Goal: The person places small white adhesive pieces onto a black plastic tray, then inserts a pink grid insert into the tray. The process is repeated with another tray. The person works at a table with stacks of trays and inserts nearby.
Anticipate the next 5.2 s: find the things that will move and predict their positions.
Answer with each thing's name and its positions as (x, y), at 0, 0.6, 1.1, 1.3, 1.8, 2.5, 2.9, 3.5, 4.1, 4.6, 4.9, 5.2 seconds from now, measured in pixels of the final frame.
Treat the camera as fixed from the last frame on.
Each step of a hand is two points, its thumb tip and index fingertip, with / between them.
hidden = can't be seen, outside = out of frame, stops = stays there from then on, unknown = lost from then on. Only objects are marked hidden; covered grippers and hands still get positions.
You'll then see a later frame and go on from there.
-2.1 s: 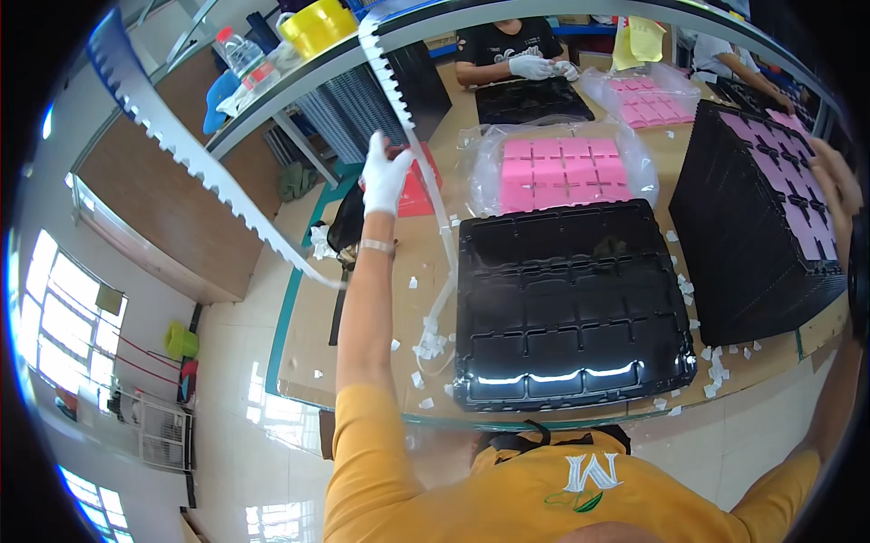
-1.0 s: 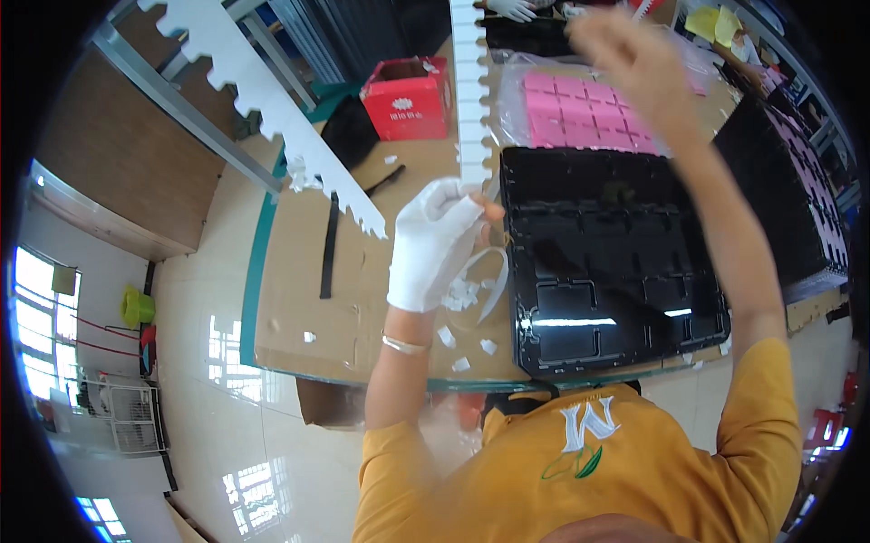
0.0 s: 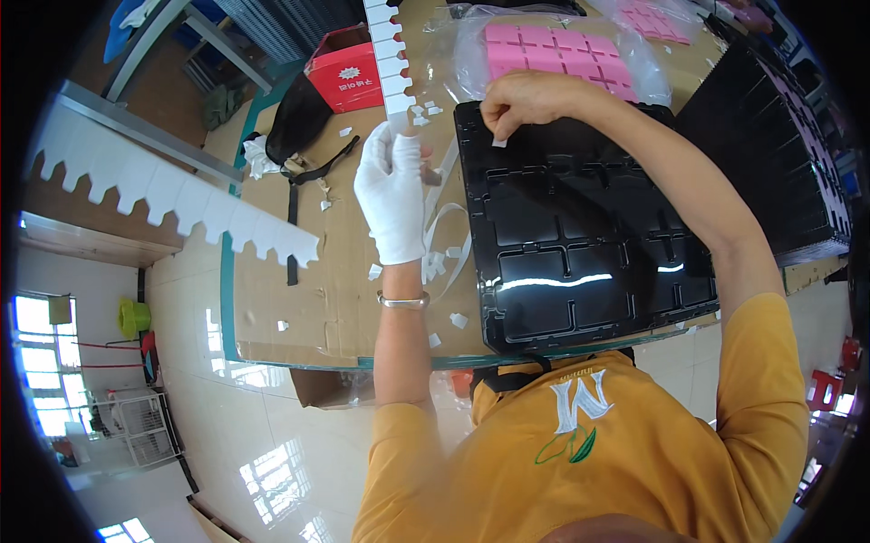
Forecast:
long white notched adhesive strip: (398, 109) (409, 104) (389, 103) (404, 117) (403, 107) (361, 87) (364, 76) (370, 84) (400, 75) (432, 105) stops
small white adhesive piece: hidden (418, 108) (523, 255) (531, 294) (521, 295) stops
small white adhesive piece: hidden hidden hidden hidden hidden (510, 102) (669, 137) (657, 140) (662, 144) stops
small white adhesive piece: hidden hidden hidden hidden hidden hidden hidden hidden (402, 68) (656, 212) (702, 271) (696, 267)
left hand: (411, 133)/(409, 125) (424, 133)/(428, 126) (400, 125)/(402, 113) (405, 115)/(413, 112) (411, 129)/(427, 134) (383, 132)/(380, 117) (382, 111)/(390, 106) (394, 123)/(401, 122) (416, 121)/(415, 118) (362, 162)/(332, 143) (399, 217)/(379, 194) (411, 238)/(398, 214)
right hand: (504, 141)/(509, 129) (426, 108)/(436, 113) (519, 237)/(533, 229) (536, 291)/(541, 272) (455, 127)/(463, 129) (519, 88)/(538, 95) (668, 131)/(673, 128) (655, 139)/(663, 131) (401, 68)/(419, 80) (661, 197)/(666, 196) (708, 266)/(713, 260) (701, 257)/(702, 248)

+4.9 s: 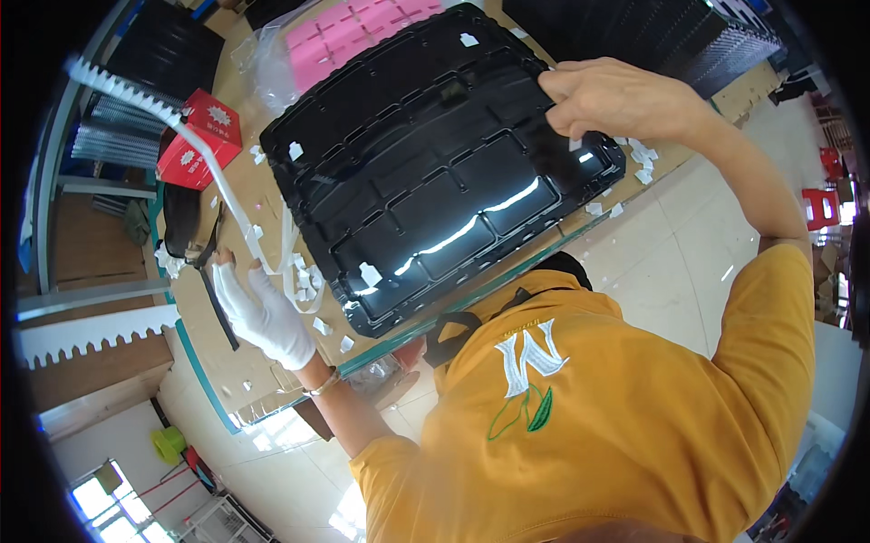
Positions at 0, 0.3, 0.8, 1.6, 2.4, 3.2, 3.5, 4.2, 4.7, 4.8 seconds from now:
left hand: (248, 265)/(223, 258) (260, 278)/(236, 267) (347, 285)/(338, 275) (357, 282)/(348, 269) (363, 283)/(359, 270) (361, 279)/(359, 271) (358, 287)/(362, 276) (363, 278)/(362, 270) (360, 289)/(360, 278) (360, 296)/(359, 285)
right hand: (585, 132)/(587, 124) (576, 126)/(571, 116) (594, 155)/(571, 125) (615, 118)/(582, 104) (606, 113)/(576, 104) (605, 111)/(573, 101) (614, 116)/(580, 108) (603, 112)/(571, 105) (614, 125)/(583, 116) (618, 121)/(587, 114)

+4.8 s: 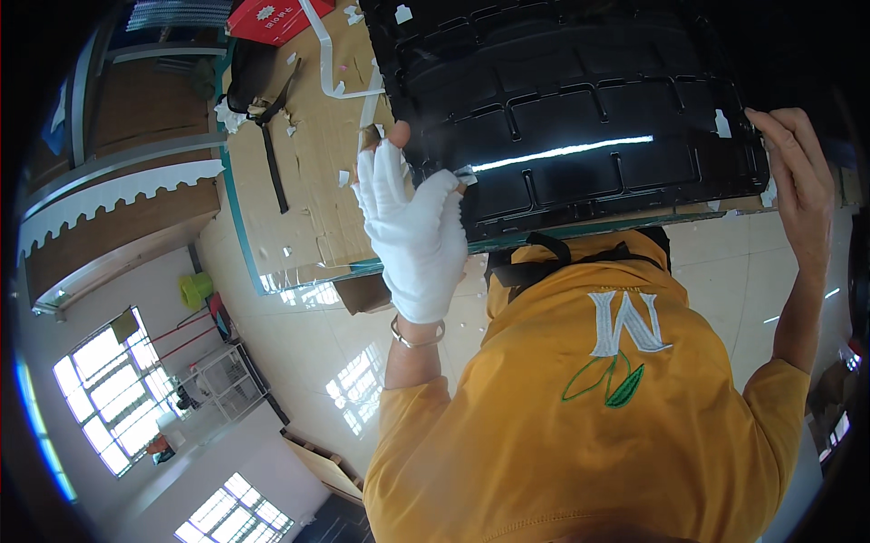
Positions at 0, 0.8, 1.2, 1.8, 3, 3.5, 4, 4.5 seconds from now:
small white adhesive piece: (466, 179) (346, 176) (345, 174) (346, 172) (346, 173) hidden hidden hidden
small white adhesive piece: (722, 124) (722, 131) (721, 133) (721, 133) (764, 143) hidden hidden hidden
left hand: (444, 192)/(448, 180) (336, 201)/(328, 186) (341, 195)/(334, 182) (346, 194)/(343, 183) (346, 191)/(339, 180) (349, 127)/(343, 112) (355, 155)/(348, 142) (353, 164)/(348, 152)
right hand: (774, 141)/(752, 116) (744, 135)/(732, 127) (739, 130)/(731, 125) (746, 144)/(730, 121) (776, 154)/(774, 138) outside outside outside

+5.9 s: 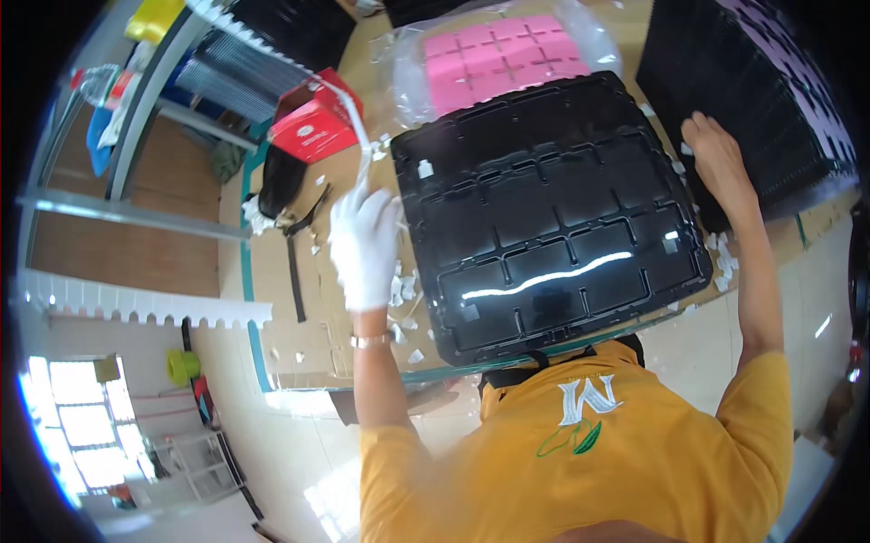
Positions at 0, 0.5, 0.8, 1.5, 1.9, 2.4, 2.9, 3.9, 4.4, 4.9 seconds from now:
left hand: (389, 209)/(387, 197) (418, 171)/(413, 158) (411, 171)/(413, 159) (414, 161)/(414, 156) (415, 166)/(414, 160) (424, 168)/(421, 163) (419, 161)/(417, 158) (417, 163)/(416, 155) stops
right hand: (702, 142)/(693, 133) (693, 155)/(685, 136) (695, 160)/(690, 144) (693, 171)/(686, 155) (693, 179)/(685, 167) (695, 186)/(688, 174) (699, 188)/(692, 175) stops

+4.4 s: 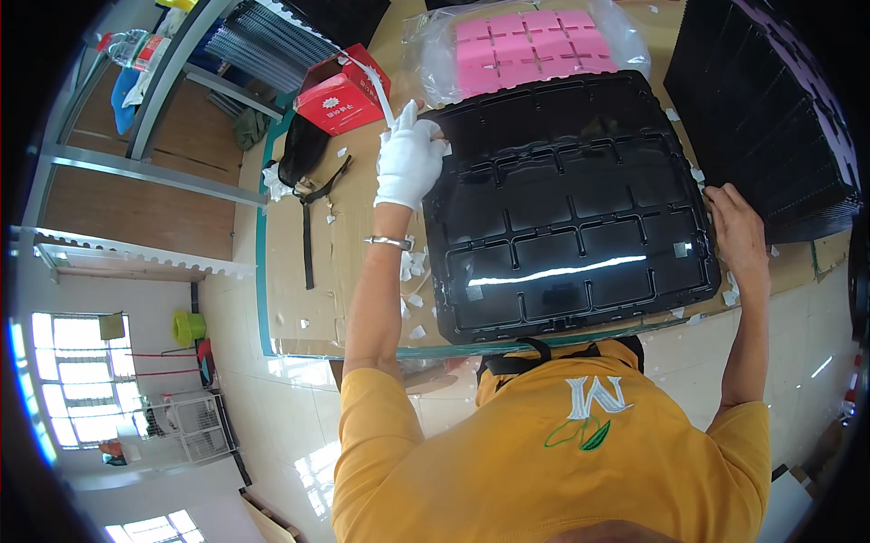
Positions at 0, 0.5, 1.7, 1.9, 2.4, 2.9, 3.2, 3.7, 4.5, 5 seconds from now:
pink grid insert sheet: (530, 49) (530, 49) (530, 49) (530, 49) (530, 49) (530, 49) (530, 49) (534, 51) (536, 37) outside
left hand: (438, 144)/(435, 135) (437, 142)/(438, 130) (391, 230)/(389, 217) (384, 160)/(383, 144) (468, 84)/(457, 88) (452, 85)/(449, 84) (441, 73)/(440, 80) (469, 98)/(458, 103) (476, 56)/(449, 37) (506, 83)/(468, 36)
right hand: (718, 203)/(712, 189) (716, 203)/(709, 190) (712, 181)/(710, 169) (686, 108)/(681, 92) (619, 68)/(620, 64) (612, 64)/(614, 47) (613, 56)/(609, 41) (608, 68)/(611, 55) outside outside

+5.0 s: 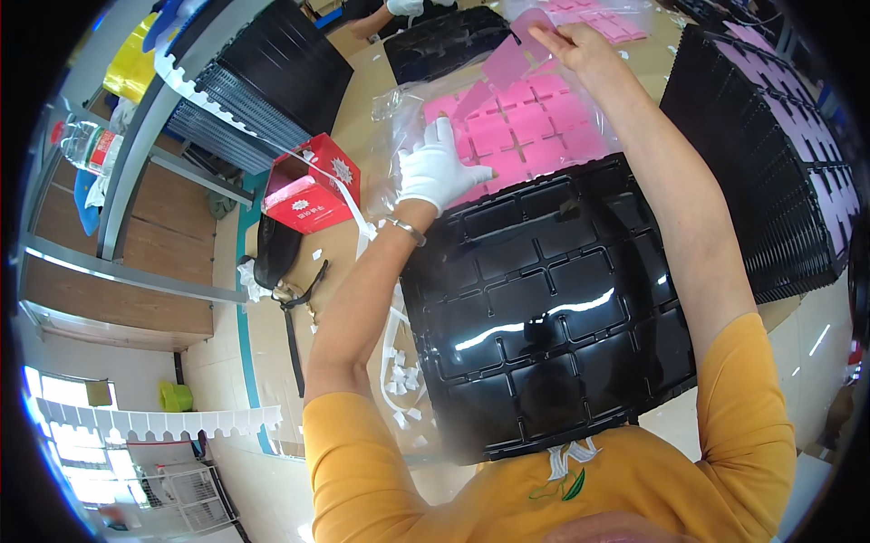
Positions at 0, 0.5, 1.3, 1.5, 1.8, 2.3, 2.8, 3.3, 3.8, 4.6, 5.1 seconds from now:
pink grid insert sheet: (500, 68) (495, 136) (567, 312) (566, 317) (568, 320) (563, 325) (550, 326) (547, 327) (552, 315) (548, 336) (542, 349)
left hand: (479, 173)/(434, 120) (381, 197)/(387, 182) (431, 400)/(446, 399) (431, 406)/(449, 403) (442, 417)/(455, 416) (449, 432)/(457, 425) (472, 450)/(436, 440) (444, 418)/(436, 410) (470, 409)/(440, 409) (491, 438)/(466, 416) (484, 434)/(493, 432)
right hand: (551, 24)/(545, 23) (584, 89)/(578, 87) (672, 285)/(671, 240) (673, 295)/(673, 249) (675, 306)/(677, 256) (676, 313)/(678, 257) (723, 308)/(722, 286) (693, 305)/(688, 287) (664, 328)/(662, 313) (593, 392)/(581, 387) (625, 383)/(618, 371)

